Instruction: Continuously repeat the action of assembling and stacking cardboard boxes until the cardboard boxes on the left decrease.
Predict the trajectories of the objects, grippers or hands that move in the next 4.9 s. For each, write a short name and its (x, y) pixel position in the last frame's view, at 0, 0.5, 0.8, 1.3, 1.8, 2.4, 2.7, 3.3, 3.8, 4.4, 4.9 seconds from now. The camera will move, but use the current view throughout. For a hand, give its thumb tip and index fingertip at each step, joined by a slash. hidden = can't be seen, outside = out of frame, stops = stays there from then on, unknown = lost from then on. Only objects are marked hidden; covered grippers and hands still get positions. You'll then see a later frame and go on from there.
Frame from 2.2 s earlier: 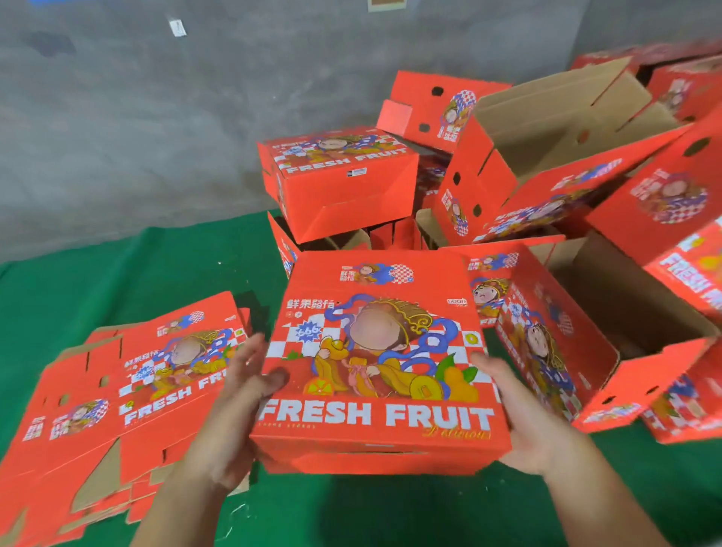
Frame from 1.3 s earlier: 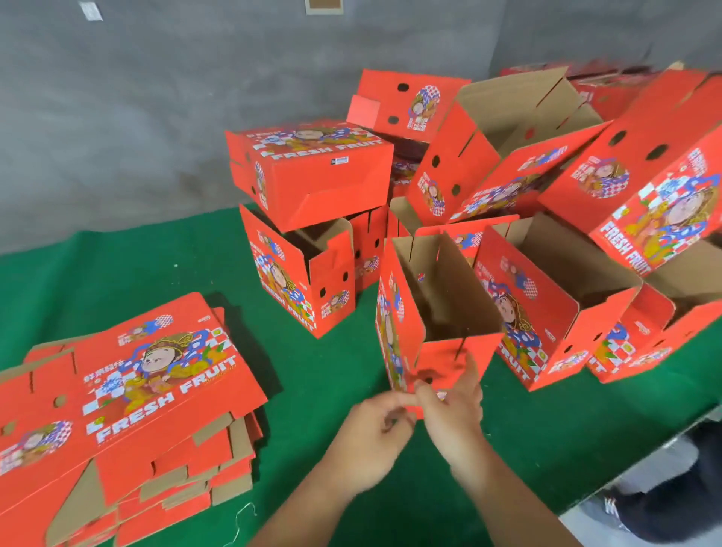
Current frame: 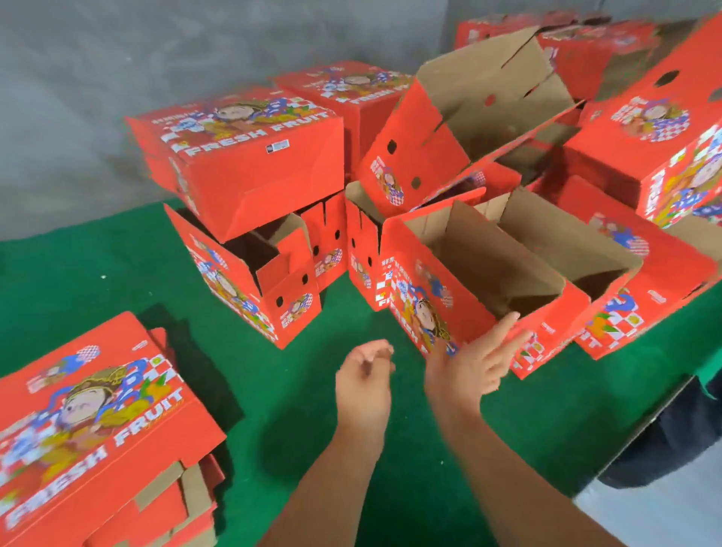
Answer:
red fresh fruit cardboard box: (474, 291) (411, 326) (495, 318) stops
red fresh fruit cardboard box: (85, 434) (85, 434) outside outside outside outside outside hidden outside outside (258, 535)
left hand: (382, 354)/(390, 347) (162, 429)/(170, 426) (180, 423)/(177, 407) (200, 438)/(180, 396) (180, 444)/(193, 415) (314, 442)/(327, 401) (336, 494)/(359, 473) (213, 498)/(198, 445) outside/(36, 536) (183, 489)/(186, 478) (329, 472)/(324, 441)
right hand: (437, 346)/(509, 312) (311, 363)/(348, 306) (322, 385)/(341, 332) (346, 396)/(344, 362) (364, 409)/(364, 379) (379, 418)/(409, 356) (328, 492)/(323, 416) (279, 444)/(296, 437) (316, 386)/(322, 368) (351, 390)/(397, 294) (369, 409)/(370, 366)

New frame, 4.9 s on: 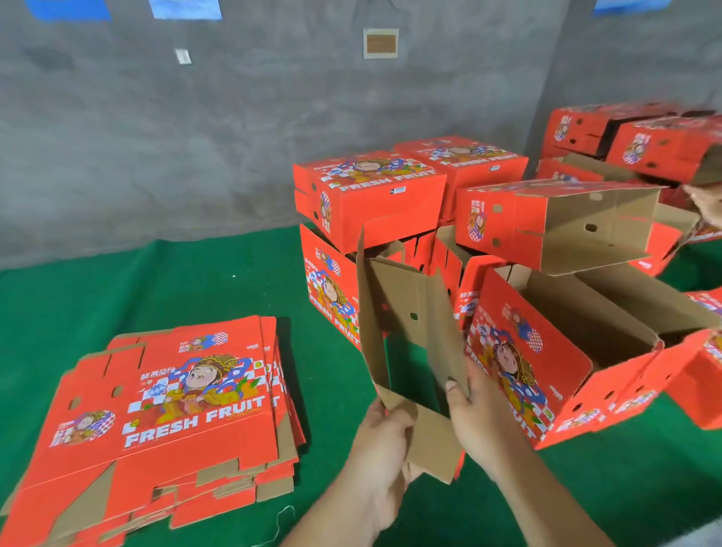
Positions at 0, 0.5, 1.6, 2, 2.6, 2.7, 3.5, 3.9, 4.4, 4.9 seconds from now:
red fresh fruit cardboard box: (412, 361) (430, 381) (373, 379) (399, 374) (385, 368) (386, 369) (374, 380) (363, 313) (351, 271) (349, 275)
left hand: (414, 416)/(409, 399) (348, 325)/(331, 314) (285, 370)/(297, 369) (312, 373)/(319, 355) (307, 343)/(295, 340) (311, 344)/(294, 335) (296, 348)/(281, 340) (271, 295)/(266, 268) (255, 265)/(241, 228) (263, 254)/(232, 209)
right hand: (448, 382)/(451, 354) (495, 386)/(492, 396) (464, 320)/(450, 321) (447, 289)/(439, 298) (473, 319)/(469, 306) (484, 328)/(472, 321) (420, 338)/(437, 307) (415, 245)/(432, 217) (378, 224)/(421, 166) (375, 252)/(419, 204)

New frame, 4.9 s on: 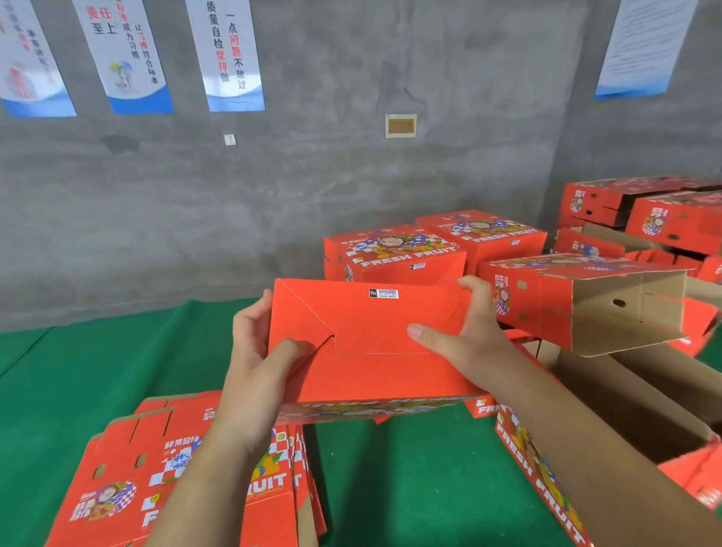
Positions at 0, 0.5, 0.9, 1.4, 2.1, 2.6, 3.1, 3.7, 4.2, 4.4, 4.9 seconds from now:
red fresh fruit cardboard box: (378, 350) (385, 371) (390, 355) (400, 366) (397, 311) (438, 220) (427, 224) stops
red fresh fruit cardboard box: (164, 479) (164, 479) (164, 479) (164, 479) (164, 479) (164, 479) (164, 479) (164, 479) (178, 483) (178, 492) (301, 445)
left hand: (306, 340)/(282, 298) (333, 363)/(297, 320) (326, 350)/(283, 289) (308, 363)/(330, 389) (329, 318)/(345, 314) (417, 253)/(368, 214) (370, 348)/(374, 339) outside/(273, 505) outside/(301, 538) outside/(274, 525) outside/(216, 512)
right hand: (408, 338)/(448, 291) (403, 339)/(445, 295) (450, 297)/(454, 287) (502, 299)/(495, 293) (514, 280)/(528, 268) (501, 227)/(516, 245) (387, 354)/(401, 326) (281, 532)/(279, 510) (278, 528)/(282, 530) (280, 530)/(294, 538) (418, 450)/(416, 445)

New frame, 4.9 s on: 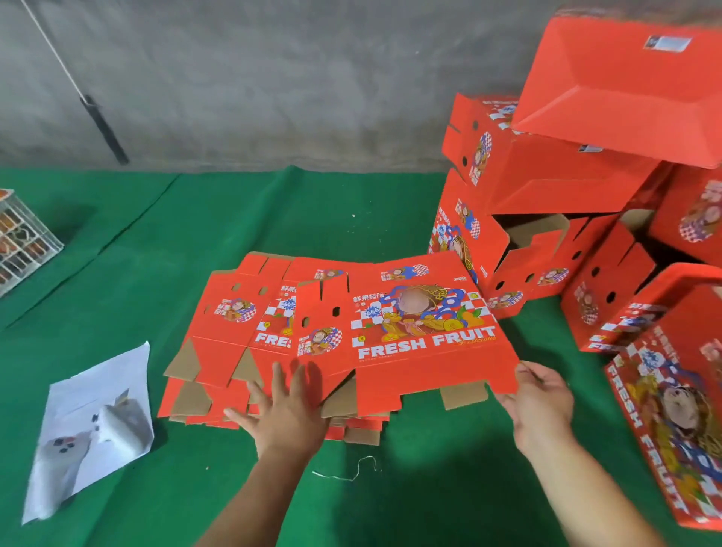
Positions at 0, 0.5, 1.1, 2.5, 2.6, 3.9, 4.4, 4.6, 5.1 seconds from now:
red fresh fruit cardboard box: (395, 333) (434, 363) (559, 373) (595, 369) (595, 361) (555, 368) (551, 355) (551, 353) (551, 369)
left hand: (327, 406)/(306, 361) (380, 382)/(387, 384) (543, 448)/(569, 459) (489, 373)/(477, 345) (481, 367)/(469, 335) (480, 329)/(475, 295) (482, 316)/(453, 262) (478, 316)/(450, 262) (470, 291)/(466, 297)
right hand: (517, 370)/(516, 364) (517, 378)/(531, 363) (474, 364)/(495, 334) (622, 384)/(631, 365) (630, 381)/(634, 374) (570, 352)/(570, 305) (587, 351)/(648, 286) (602, 357)/(684, 298) (616, 331)/(604, 355)

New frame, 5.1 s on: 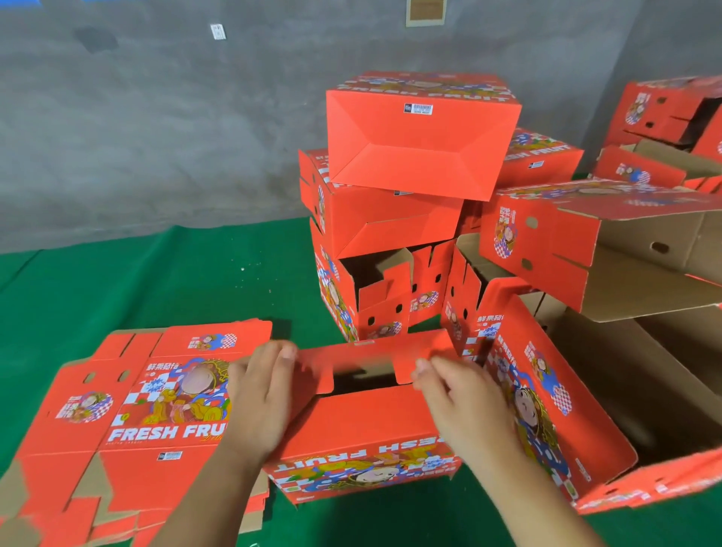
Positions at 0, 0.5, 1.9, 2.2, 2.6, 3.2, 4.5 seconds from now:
red fresh fruit cardboard box: (363, 417) (369, 420) (406, 381) (412, 351) (412, 332) (433, 362) (455, 322)
left hand: (287, 350)/(299, 352) (333, 393)/(303, 350) (349, 403)/(339, 399) (428, 447)/(441, 420) (396, 381)/(318, 320) (399, 395)/(386, 348) (340, 407)/(347, 402)
right hand: (423, 362)/(424, 385) (395, 393)/(420, 337) (491, 402)/(498, 345) (400, 415)/(450, 351) (400, 390)/(447, 339) (433, 406)/(467, 351) (348, 427)/(377, 388)

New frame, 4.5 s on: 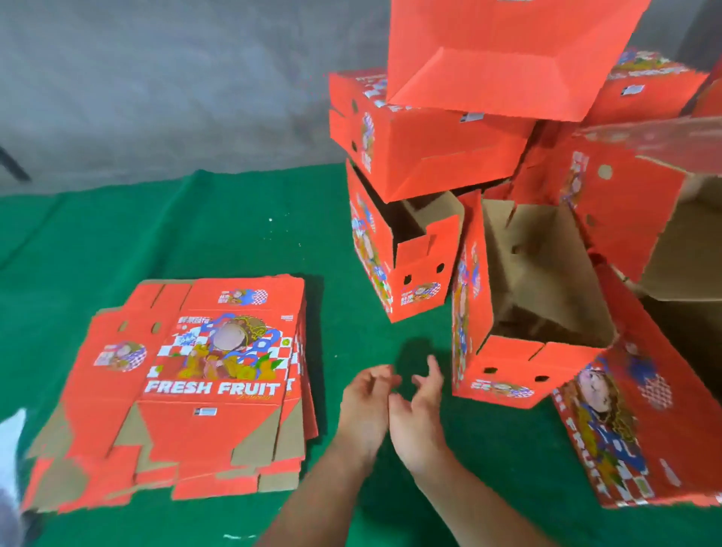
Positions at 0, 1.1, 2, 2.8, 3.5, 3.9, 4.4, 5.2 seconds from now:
red fresh fruit cardboard box: (169, 367) (222, 372) (342, 432) (414, 469) (404, 444) (406, 450) (398, 450) (411, 452)
left hand: (388, 379)/(396, 374) (209, 446)/(176, 399) (266, 486)/(248, 442) (248, 435)/(254, 485) (251, 424)/(261, 421) (239, 431)/(286, 436) (285, 432)/(276, 403) (352, 406)/(331, 340)
right hand: (396, 399)/(428, 360) (349, 425)/(348, 417) (459, 459)/(444, 424) (621, 401)/(663, 502) (583, 395)/(574, 337) (555, 407)/(584, 354) (500, 425)/(522, 400) (533, 473)/(505, 421)

